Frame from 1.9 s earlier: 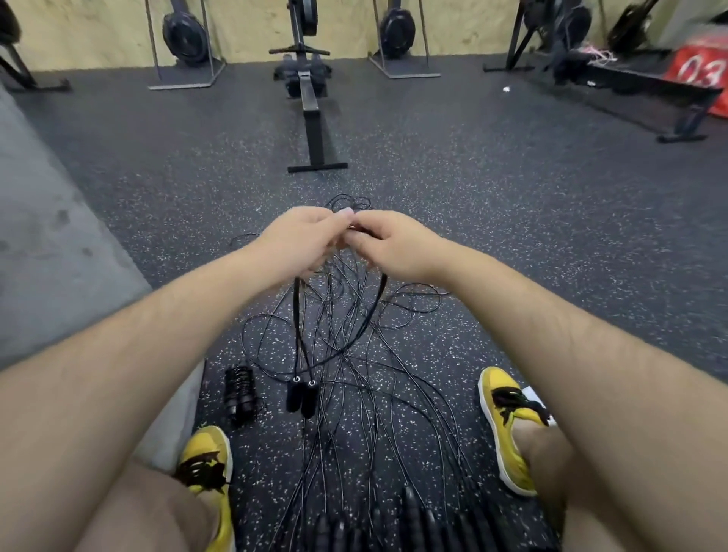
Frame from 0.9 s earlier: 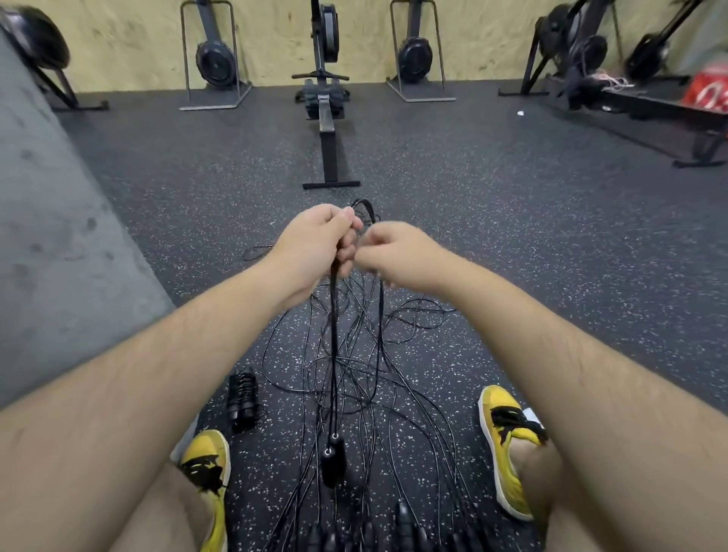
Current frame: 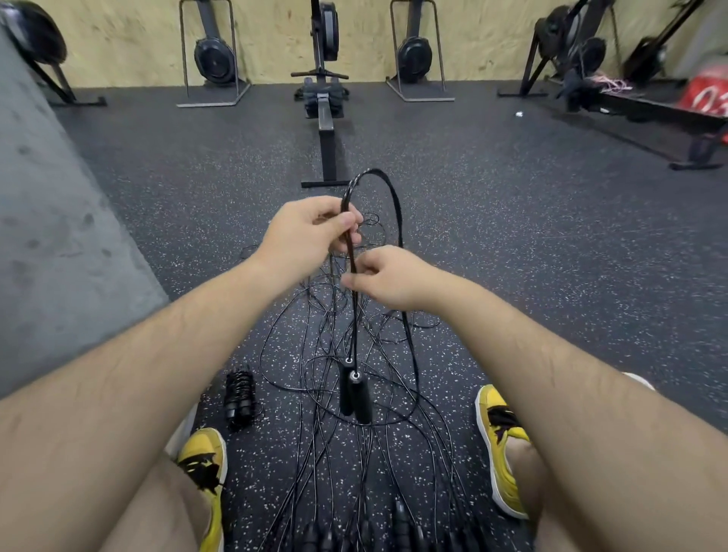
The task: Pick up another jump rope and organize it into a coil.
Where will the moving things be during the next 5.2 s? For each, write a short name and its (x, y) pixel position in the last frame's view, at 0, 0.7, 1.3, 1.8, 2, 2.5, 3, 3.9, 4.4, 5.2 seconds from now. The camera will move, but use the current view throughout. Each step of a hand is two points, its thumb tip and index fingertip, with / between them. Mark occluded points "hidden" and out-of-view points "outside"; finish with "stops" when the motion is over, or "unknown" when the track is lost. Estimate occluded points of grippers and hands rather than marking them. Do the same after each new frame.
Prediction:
black jump rope with foam handles: (355, 381) (357, 323) (339, 315) (341, 277) (349, 262) (352, 271) (359, 236) (323, 240) (341, 242) (342, 264)
left hand: (346, 222)/(359, 224) (358, 231)/(364, 245) (376, 284)/(377, 275) (349, 213)/(353, 229) (345, 211)/(362, 240) (342, 289)/(348, 248) (351, 257)/(335, 222) (322, 281)/(321, 198) (326, 280)/(327, 208) (346, 287)/(335, 238)
right hand: (341, 283)/(358, 290) (355, 281)/(360, 286) (340, 224)/(338, 245) (317, 325)/(361, 234) (350, 300)/(370, 254) (363, 294)/(365, 256) (359, 254)/(382, 189) (371, 256)/(368, 278) (362, 251)/(385, 248) (387, 234)/(382, 233)

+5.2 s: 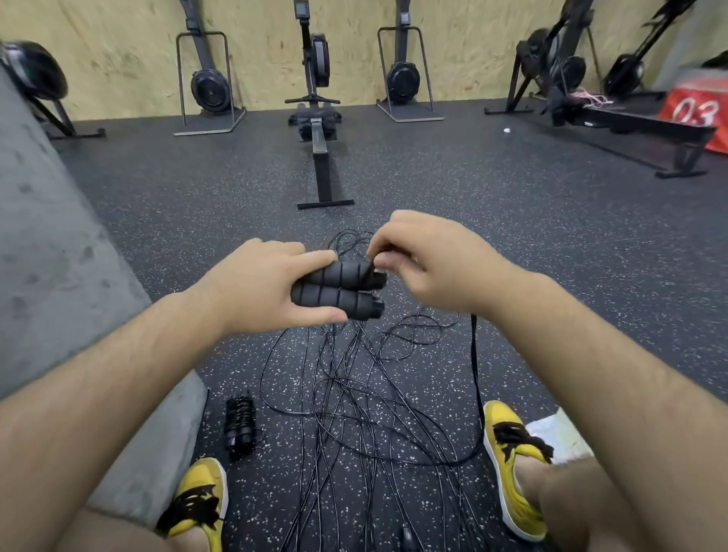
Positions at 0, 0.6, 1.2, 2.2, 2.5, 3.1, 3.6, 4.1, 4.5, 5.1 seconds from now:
black jump rope with foam handles: (339, 289) (325, 248) (351, 288) (326, 271) (338, 300) (320, 257) (346, 317) (340, 255) (337, 296) (349, 269)
left hand: (343, 312)/(331, 263) (337, 272)/(311, 236) (357, 319)/(348, 274) (339, 296)/(318, 250) (347, 333)/(334, 283) (324, 291)/(314, 236) (338, 345)/(342, 295) (338, 294)/(328, 235) (320, 328)/(338, 263) (337, 318)/(329, 252)
right hand: (382, 258)/(376, 257) (338, 296)/(353, 308) (381, 262)/(374, 268) (358, 320)/(380, 333) (363, 275)/(367, 279) (328, 308)/(346, 328) (364, 272)/(366, 272) (338, 308)/(346, 327) (357, 269)/(365, 272) (348, 303)/(338, 324)

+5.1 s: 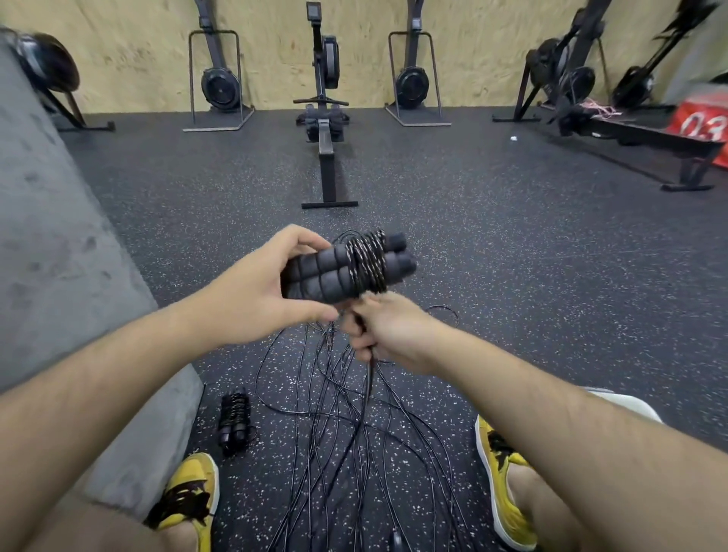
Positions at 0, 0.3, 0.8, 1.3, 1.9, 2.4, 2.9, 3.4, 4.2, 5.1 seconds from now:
black jump rope with foam handles: (347, 269) (311, 281) (359, 292) (332, 293) (376, 314) (353, 233) (312, 214) (321, 216) (323, 205) (314, 208)
left hand: (333, 317)/(328, 251) (293, 315)/(295, 262) (327, 339)/(340, 279) (305, 317)/(314, 266) (348, 354)/(355, 293) (365, 268)/(353, 222) (288, 193)/(319, 205) (296, 189)/(307, 154) (320, 194)/(309, 146) (322, 242)/(315, 145)
right hand: (345, 303)/(334, 323) (326, 323)/(338, 348) (380, 285)/(381, 296) (307, 336)/(323, 355) (346, 267)/(361, 262) (352, 228)/(336, 240) (338, 232)/(337, 222) (361, 229)/(362, 195) (351, 229)/(342, 200) (343, 243)/(317, 201)

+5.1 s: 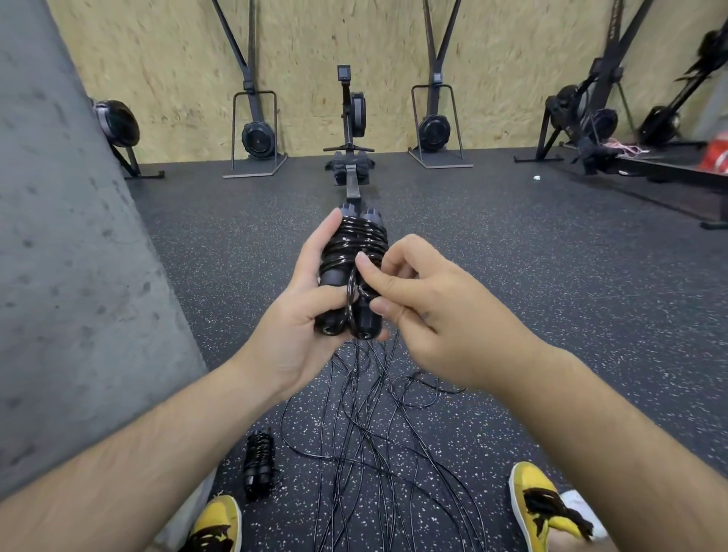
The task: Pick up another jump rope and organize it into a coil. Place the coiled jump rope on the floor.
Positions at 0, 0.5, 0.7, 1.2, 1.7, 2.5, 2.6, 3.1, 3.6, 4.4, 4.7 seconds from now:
black jump rope with foam handles: (351, 269) (373, 285) (373, 287) (382, 286) (365, 274) (370, 270) (365, 274) (353, 283) (293, 320) (286, 432) (286, 444)
left hand: (358, 299)/(353, 213) (382, 316)/(378, 233) (380, 319)/(377, 236) (371, 322)/(388, 242) (362, 282)/(365, 233) (366, 305)/(382, 251) (358, 306)/(373, 251) (355, 286)/(358, 271) (279, 330)/(286, 294) (278, 464)/(282, 443) (281, 466)/(282, 454)
right hand: (378, 301)/(354, 262) (396, 309)/(378, 278) (401, 311)/(384, 285) (380, 322)/(393, 322) (379, 292)/(380, 299) (389, 276)/(408, 290) (382, 283)/(390, 287) (372, 292)/(397, 304) (281, 319)/(301, 323) (283, 441)/(299, 445) (297, 457)/(302, 455)

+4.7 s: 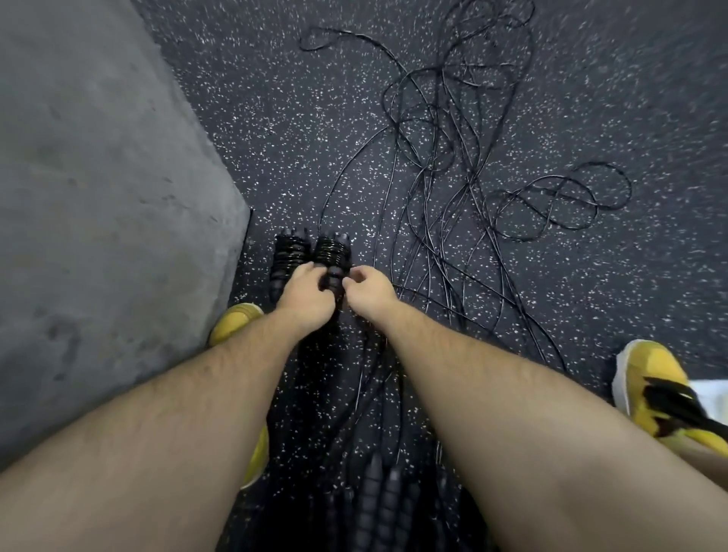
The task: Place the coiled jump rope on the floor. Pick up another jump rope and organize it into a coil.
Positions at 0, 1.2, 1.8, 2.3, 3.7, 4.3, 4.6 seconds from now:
black jump rope with foam handles: (331, 262) (349, 280) (349, 280) (329, 258) (368, 372) stops
black jump rope with foam handles: hidden (466, 338) (409, 304) (428, 314) (588, 300) outside outside
left hand: (323, 289)/(323, 270) (448, 293)/(437, 312) (402, 302)/(402, 308) (327, 299)/(339, 271) (680, 48)/outside unknown
right hand: (346, 280)/(350, 276) (489, 354)/(474, 345) (414, 299)/(404, 313) (439, 298)/(427, 297) outside/(672, 289) outside unknown

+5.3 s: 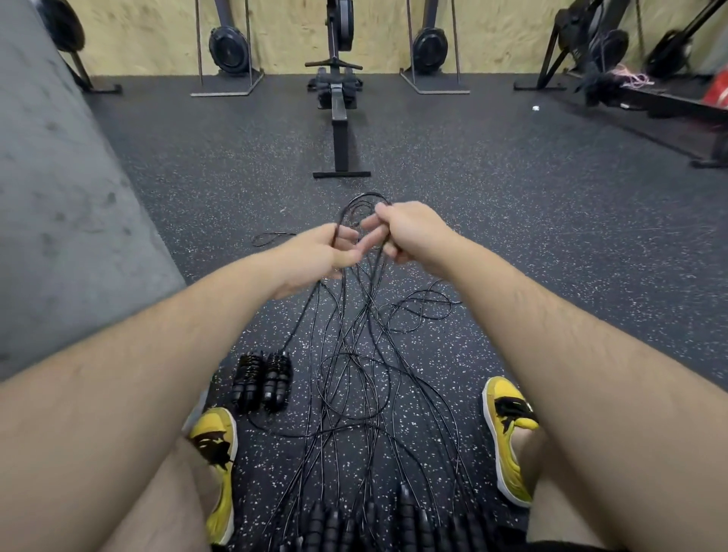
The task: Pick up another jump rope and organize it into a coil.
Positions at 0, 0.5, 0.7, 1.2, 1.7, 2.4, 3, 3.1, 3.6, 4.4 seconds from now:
black jump rope with foam handles: (366, 279) (345, 277) (339, 255) (348, 263) (363, 267) (376, 270) (377, 275) (379, 275) (374, 276) (393, 309)
left hand: (360, 259)/(362, 243) (351, 179)/(356, 190) (331, 161)/(337, 167) (359, 252)/(363, 272) (352, 186)/(366, 231) (361, 198)/(376, 214) (367, 207)/(379, 217) (369, 216)/(377, 229) (367, 223)/(361, 234) (356, 196)/(379, 211)
right hand: (383, 208)/(367, 229) (366, 181)/(335, 230) (312, 279)/(324, 272) (377, 183)/(371, 188) (350, 216)/(344, 227) (365, 236)/(368, 253) (380, 245)/(371, 239) (378, 237)/(367, 232) (371, 219)/(366, 215) (381, 220)/(376, 221)

